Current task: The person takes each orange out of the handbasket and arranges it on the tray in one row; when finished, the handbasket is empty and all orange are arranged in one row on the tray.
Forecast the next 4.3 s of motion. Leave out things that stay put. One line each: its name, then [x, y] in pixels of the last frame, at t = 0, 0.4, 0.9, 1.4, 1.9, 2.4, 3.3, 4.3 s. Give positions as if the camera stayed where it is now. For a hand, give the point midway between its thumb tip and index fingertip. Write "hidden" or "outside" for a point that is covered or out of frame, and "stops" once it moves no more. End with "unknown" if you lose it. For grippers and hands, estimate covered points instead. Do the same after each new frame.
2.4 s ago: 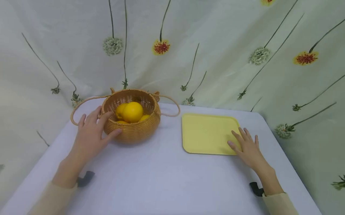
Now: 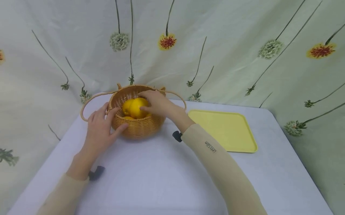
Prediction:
yellow orange: [139, 108] [135, 108] [136, 108] [142, 99] [168, 104] [186, 105] [196, 111] [196, 112]
right hand: [133, 101] [127, 106] [128, 106] [134, 98] [158, 103] [176, 104] [188, 110] [188, 109]

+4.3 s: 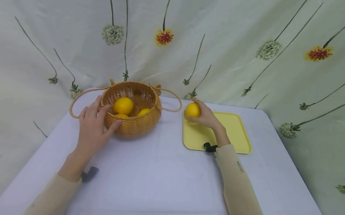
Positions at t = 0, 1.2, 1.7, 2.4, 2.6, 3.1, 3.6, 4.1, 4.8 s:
yellow orange: [123, 106] [123, 106] [123, 106] [119, 107] [118, 107] [115, 106] [115, 106] [119, 104] [131, 92]
right hand: [183, 108] [160, 88] [135, 89] [114, 100] [112, 102] [111, 108] [111, 107] [114, 105] [125, 92]

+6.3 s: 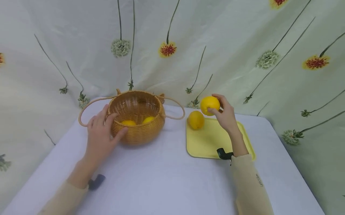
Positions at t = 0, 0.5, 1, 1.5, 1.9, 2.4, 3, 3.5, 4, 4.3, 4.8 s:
yellow orange: [210, 106] [218, 116] [213, 120] stops
right hand: [202, 102] [210, 112] [204, 117] [200, 118] [202, 118] [203, 116] [201, 112] [185, 102] [154, 92] [137, 96] [118, 114]

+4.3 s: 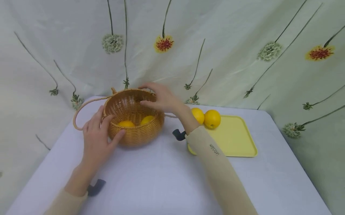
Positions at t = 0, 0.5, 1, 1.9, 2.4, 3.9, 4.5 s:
darker orange: [126, 125] [126, 125] [123, 125] [123, 124] [129, 125] [145, 105] [164, 109]
right hand: [133, 96] [115, 115] [113, 123] [116, 122] [120, 115] [135, 103] [156, 108]

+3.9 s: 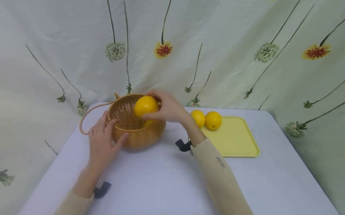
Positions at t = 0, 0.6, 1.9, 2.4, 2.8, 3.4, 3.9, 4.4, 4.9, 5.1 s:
darker orange: [146, 107] [166, 111] [233, 113] [233, 119] stops
right hand: [136, 106] [157, 110] [223, 111] [222, 118] [219, 118] [221, 114] [225, 111] [225, 110] stops

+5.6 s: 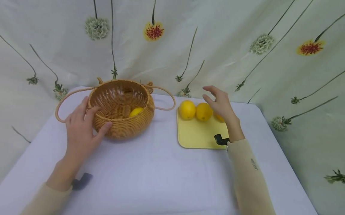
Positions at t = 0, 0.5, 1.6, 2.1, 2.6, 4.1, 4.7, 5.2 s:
yellow orange: [136, 112] [136, 112] hidden hidden [125, 112] [153, 102] [195, 99] [222, 103]
right hand: [196, 92] [162, 81] [121, 111] [124, 110] [120, 112] [145, 101] [187, 99] [213, 103]

